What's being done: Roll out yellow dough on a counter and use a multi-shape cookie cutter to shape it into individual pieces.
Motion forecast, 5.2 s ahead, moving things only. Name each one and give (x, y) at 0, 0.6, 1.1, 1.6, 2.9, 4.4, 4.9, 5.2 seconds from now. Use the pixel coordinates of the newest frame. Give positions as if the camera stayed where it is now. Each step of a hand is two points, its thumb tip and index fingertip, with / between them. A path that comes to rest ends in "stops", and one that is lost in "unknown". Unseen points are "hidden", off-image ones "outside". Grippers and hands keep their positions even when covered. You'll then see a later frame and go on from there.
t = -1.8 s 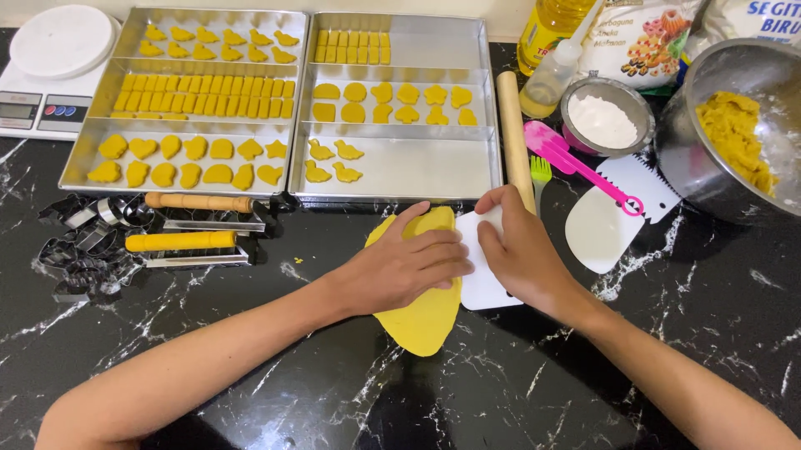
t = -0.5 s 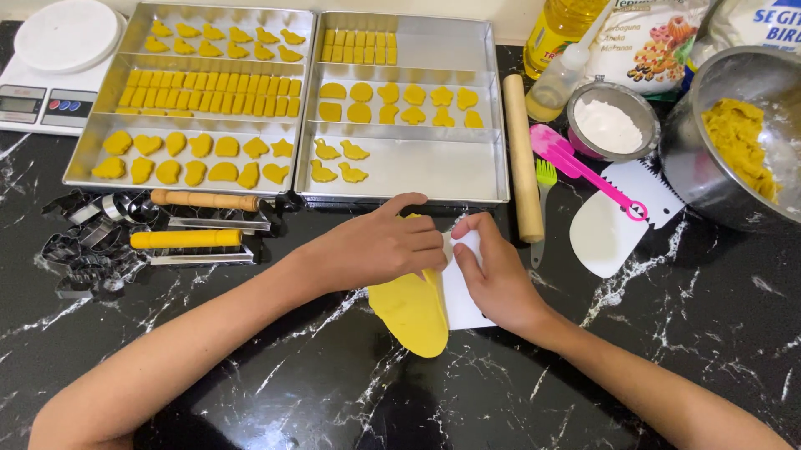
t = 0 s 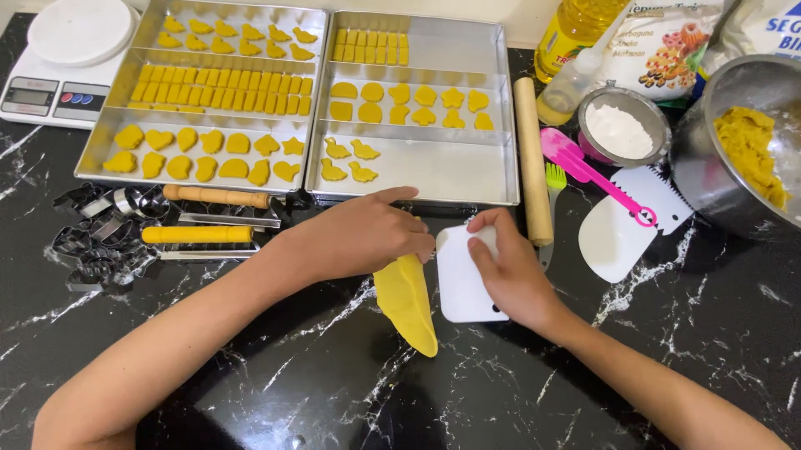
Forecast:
flat sheet of yellow dough: (407, 285) (405, 285) (445, 274) (427, 265) (428, 295) stops
white rectangular dough scraper: (473, 274) (468, 279) (622, 261) (609, 260) stops
left hand: (393, 252)/(412, 259) (396, 263)/(421, 257) (429, 256)/(444, 248) (434, 232)/(427, 247) (388, 267)/(372, 274) (461, 307)/(485, 254) (460, 318)/(495, 282) (462, 321)/(496, 280)
right hand: (472, 242)/(475, 231) (465, 249)/(459, 231) (577, 229)/(580, 225) (468, 285)/(460, 232) (473, 261)/(470, 261) (524, 265)/(527, 255) (528, 215)/(548, 170) (511, 227)/(538, 164)

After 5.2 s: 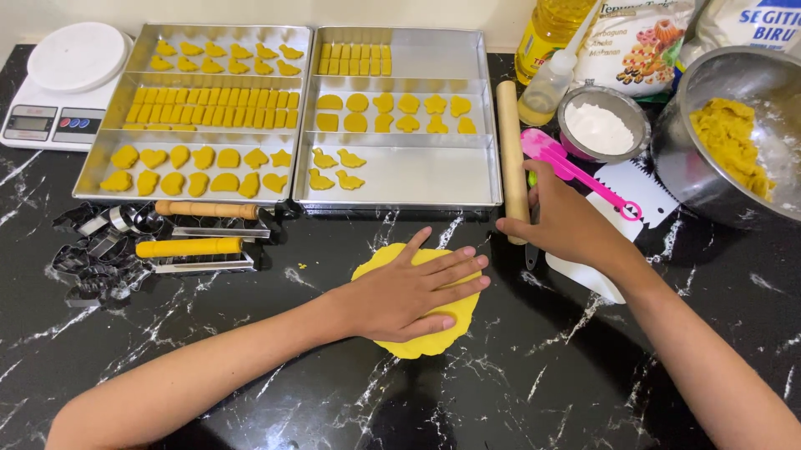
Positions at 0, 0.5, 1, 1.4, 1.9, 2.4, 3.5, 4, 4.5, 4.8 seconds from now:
wooden rolling pin: (512, 161) (514, 160) (525, 143) (484, 148) (418, 265) (420, 279) (418, 263) (421, 293) (421, 282) (420, 286)
left hand: (453, 323)/(485, 282) (455, 326)/(486, 284) (455, 327)/(487, 283) (456, 329)/(479, 278) (416, 217)/(417, 170) (424, 252)/(415, 196) (414, 216)/(402, 167) (419, 283)/(396, 208) (413, 273)/(384, 197) (410, 282)/(382, 204)
right hand: (500, 229)/(525, 166) (524, 205)/(522, 188) (520, 194)/(517, 187) (492, 211)/(491, 197) (451, 293)/(450, 262) (450, 294)/(467, 266) (447, 208)/(456, 173) (454, 266)/(454, 218) (445, 258)/(446, 207) (445, 264)/(447, 213)

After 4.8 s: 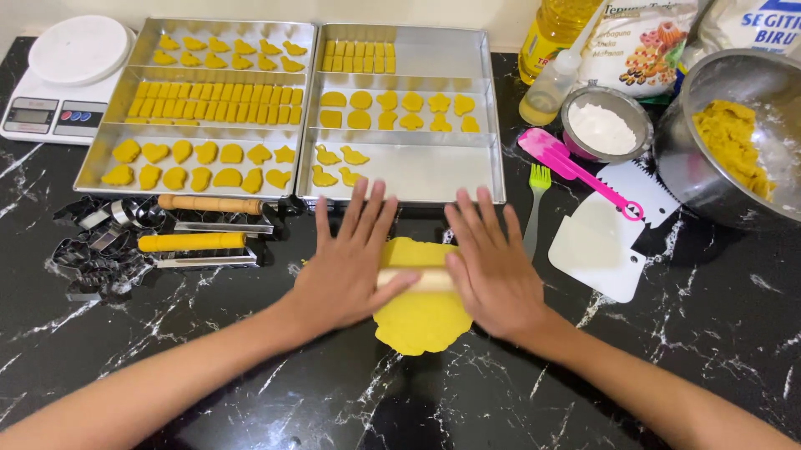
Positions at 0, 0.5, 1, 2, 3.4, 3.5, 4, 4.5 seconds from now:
wooden rolling pin: (424, 280) (424, 266) (423, 239) (420, 229) (421, 291) (421, 297) (423, 226) (422, 225)
left hand: (414, 276)/(387, 198) (405, 247)/(380, 182) (396, 194)/(378, 130) (384, 178)/(374, 120) (366, 317)/(393, 266) (361, 325)/(394, 275) (386, 193)/(383, 131) (388, 199)/(385, 141)
right hand: (449, 258)/(452, 207) (451, 236)/(457, 186) (461, 186)/(467, 137) (451, 178)/(459, 134) (465, 310)/(450, 262) (469, 314)/(452, 271) (461, 188)/(467, 135) (458, 196)/(460, 144)

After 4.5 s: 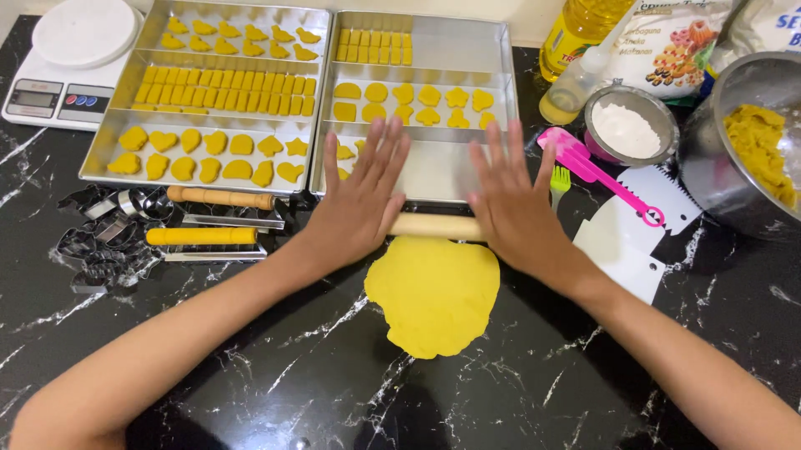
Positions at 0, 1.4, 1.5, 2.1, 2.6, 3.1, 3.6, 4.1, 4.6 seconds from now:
wooden rolling pin: (436, 225) (429, 286) (431, 284) (432, 295) (441, 299) (439, 329) (441, 332) (443, 326) (441, 344)
left hand: (401, 196)/(401, 137) (370, 299)/(401, 263) (366, 296)/(402, 262) (368, 311)/(415, 279) (419, 315)/(405, 297) (419, 346)/(441, 286) (416, 333)/(423, 269) (424, 319)/(420, 247) (423, 354)/(428, 280)
right hand: (474, 196)/(478, 142) (479, 302)/(461, 255) (483, 296)/(461, 252) (478, 309)/(457, 260) (466, 273)/(451, 245) (475, 320)/(451, 265) (475, 309)/(461, 252) (477, 301)/(467, 245) (472, 338)/(470, 276)

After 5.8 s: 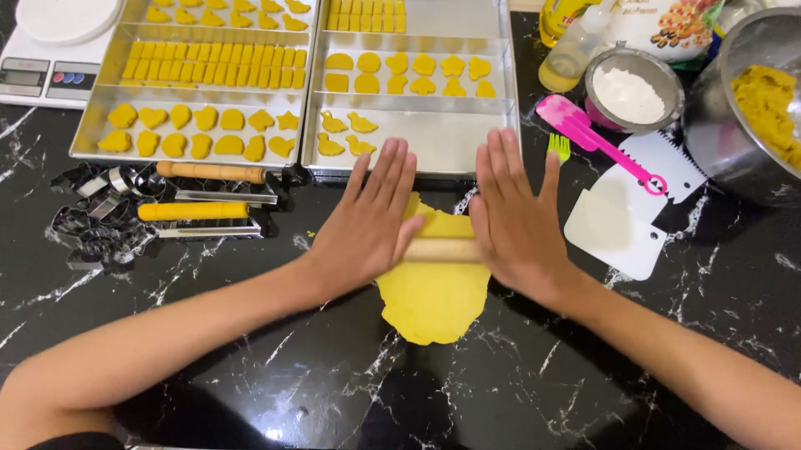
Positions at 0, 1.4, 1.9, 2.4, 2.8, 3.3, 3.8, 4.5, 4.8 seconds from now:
wooden rolling pin: (438, 250) (438, 245) (438, 244) (437, 209) (439, 227) (442, 233) (437, 196) (431, 191) (431, 205)
left hand: (420, 221)/(407, 156) (421, 239)/(416, 177) (417, 235)/(413, 175) (419, 178)/(416, 116) (423, 215)/(426, 158) (429, 237)/(443, 179) (423, 167)/(433, 104) (413, 177)/(426, 96) (414, 187)/(432, 106)
right hand: (475, 203)/(486, 148) (472, 223)/(480, 167) (467, 226)/(475, 168) (466, 169)/(481, 107) (466, 199)/(470, 143) (469, 214)/(465, 159) (464, 149)/(468, 94) (455, 197)/(457, 181) (449, 227)/(446, 197)

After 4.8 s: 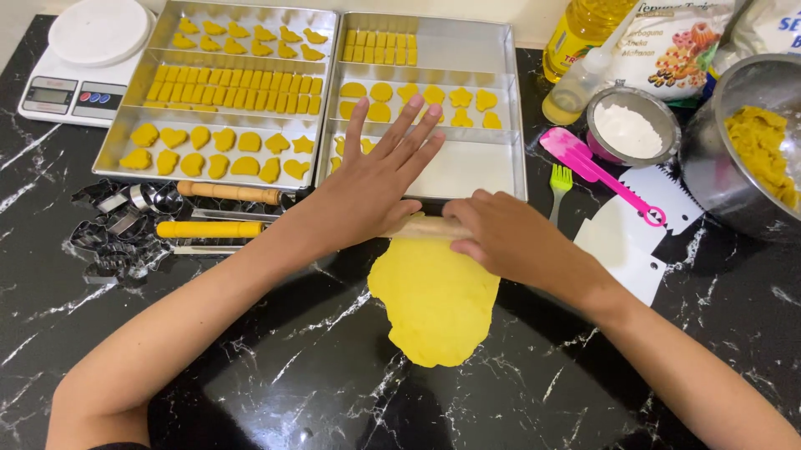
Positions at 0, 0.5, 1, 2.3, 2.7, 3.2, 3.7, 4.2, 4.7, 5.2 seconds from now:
wooden rolling pin: (436, 228) (534, 136) (558, 162) (530, 157) stops
multi-shape cutter with wooden handle: (233, 204) (233, 204) (233, 204) (233, 204) (233, 204) (233, 204) (233, 204) (220, 204) (270, 205) (412, 190)
left hand: (419, 209)/(438, 133) (458, 250)/(485, 229) (473, 311)/(488, 241) (475, 320)/(492, 251) (446, 305)/(466, 240) (370, 276)/(374, 247) (250, 191)/(254, 166) (243, 176)/(241, 171) (262, 192)/(264, 177) (379, 187)/(364, 175)
right hand: (453, 249)/(450, 219) (548, 170)/(548, 117) (555, 153)/(570, 126) (528, 165)/(536, 141) (504, 217)/(514, 212) (448, 291)/(441, 256) (334, 237)/(334, 207) (274, 214)/(278, 193) (321, 213)/(327, 197) (454, 204)/(457, 180)

